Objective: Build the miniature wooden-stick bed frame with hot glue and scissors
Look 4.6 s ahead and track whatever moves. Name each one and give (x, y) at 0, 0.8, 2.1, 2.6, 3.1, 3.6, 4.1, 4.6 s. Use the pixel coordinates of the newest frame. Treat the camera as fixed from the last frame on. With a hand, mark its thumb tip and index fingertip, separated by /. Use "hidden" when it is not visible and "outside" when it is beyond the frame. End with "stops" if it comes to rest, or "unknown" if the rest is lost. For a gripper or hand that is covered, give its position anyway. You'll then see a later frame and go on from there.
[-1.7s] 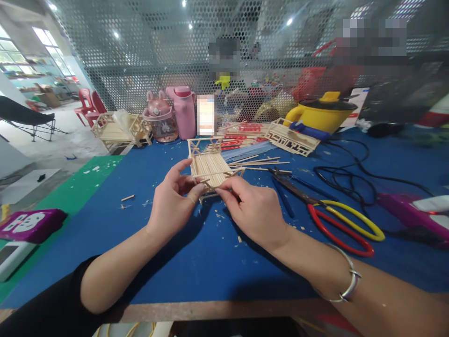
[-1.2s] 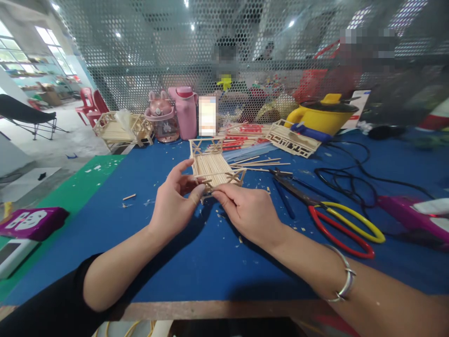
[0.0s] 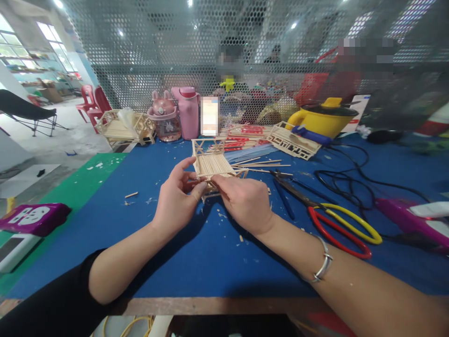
blue hot glue gun: (311, 136) (311, 136) (308, 130) (340, 103) (310, 131) (264, 174) (261, 173) (269, 177)
left hand: (206, 184)/(195, 159) (206, 183)/(196, 159) (207, 192)/(199, 169) (210, 189)/(199, 166) (209, 193)/(200, 163) stops
right hand: (215, 184)/(211, 181) (216, 185)/(211, 178) (305, 134)/(312, 130) (323, 113)/(322, 119) unknown

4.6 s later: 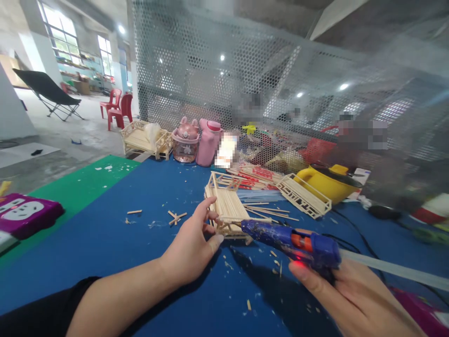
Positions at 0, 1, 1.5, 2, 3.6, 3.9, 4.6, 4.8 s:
blue hot glue gun: (295, 242) (289, 245) (298, 250) (416, 221) (332, 197) stops
scissors with red and yellow handles: (336, 292) (336, 292) (336, 292) (336, 292) (336, 285) (339, 286) (347, 289) (350, 289)
left hand: (220, 236)/(217, 199) (220, 237)/(216, 200) (220, 237)/(216, 199) (222, 236)/(214, 200) (207, 289)/(212, 274) (150, 198)/(154, 198) (206, 239)/(201, 241) (288, 299)/(267, 281)
right hand: (285, 267)/(272, 232) (281, 261)/(266, 237) (286, 263)/(274, 242) (380, 229)/(360, 218) (342, 310)/(328, 295) unknown

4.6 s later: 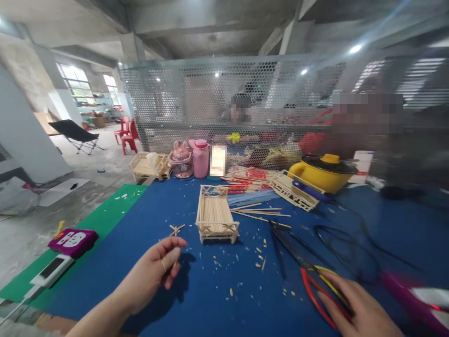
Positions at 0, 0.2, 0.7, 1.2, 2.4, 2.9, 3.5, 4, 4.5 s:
scissors with red and yellow handles: (311, 273) (311, 274) (342, 308) stops
blue-handled cutting pliers: (281, 238) (281, 238) (281, 238) (281, 238) (316, 244) (313, 259) (301, 227) (315, 270) (345, 294)
short wooden stick: hidden hidden (273, 270) (269, 258) (312, 276) (319, 310) (303, 278) (305, 316) (284, 267)
left hand: (185, 245)/(188, 247) (237, 281)/(234, 271) (281, 268)/(269, 271) (277, 259)/(270, 270) (309, 273)/(313, 286) (315, 306)/(306, 315) (301, 278)/(293, 280) (303, 311)/(296, 316) (292, 275)/(285, 289)

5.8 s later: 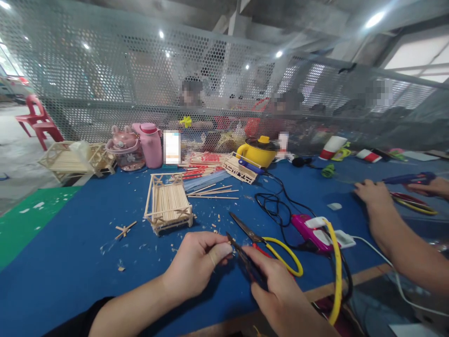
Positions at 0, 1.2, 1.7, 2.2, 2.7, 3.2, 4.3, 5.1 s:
blue-handled cutting pliers: (246, 259) (239, 217) (226, 210) (221, 207) (206, 212) stops
left hand: (231, 244)/(231, 263) (205, 251)/(206, 261) (199, 255)/(201, 261) (187, 250)/(192, 250) (148, 245)/(154, 237) (134, 202)/(133, 193) (153, 220)/(138, 194) (155, 218)/(143, 195)
right hand: (255, 284)/(231, 255) (247, 226)/(242, 203) (245, 222)/(225, 200) (225, 218)/(218, 197) (154, 242)/(150, 242) (154, 198)/(153, 199) (146, 209)/(141, 203) (156, 213)/(127, 201)

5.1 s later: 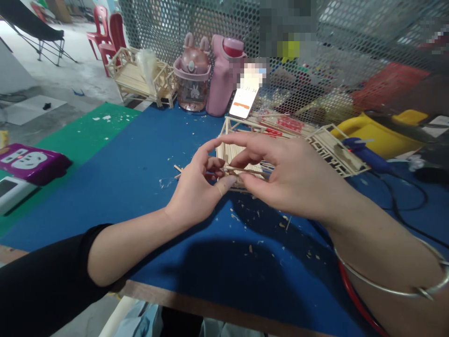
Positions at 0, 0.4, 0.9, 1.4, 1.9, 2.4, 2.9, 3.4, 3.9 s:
left hand: (236, 177)/(224, 141) (233, 180)/(221, 142) (229, 183)/(223, 158) (234, 176)/(230, 174) (234, 174)/(234, 164) (235, 175)/(235, 169) stops
right hand: (248, 173)/(215, 140) (296, 157)/(286, 129) (266, 203)/(262, 200) (247, 221)/(240, 219) (243, 229)/(235, 228) (241, 174)/(234, 166) (243, 174)/(232, 168) (251, 182)/(234, 165) (251, 172)/(237, 156)

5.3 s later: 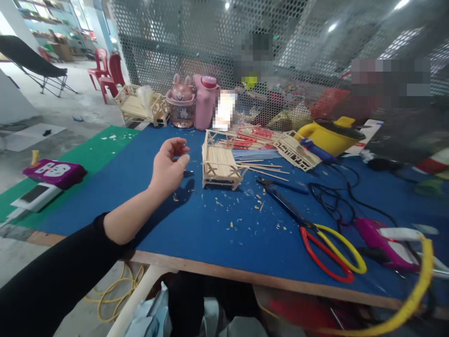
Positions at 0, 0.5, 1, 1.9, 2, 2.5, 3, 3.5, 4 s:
left hand: (191, 157)/(188, 143) (237, 271)/(255, 280) unknown

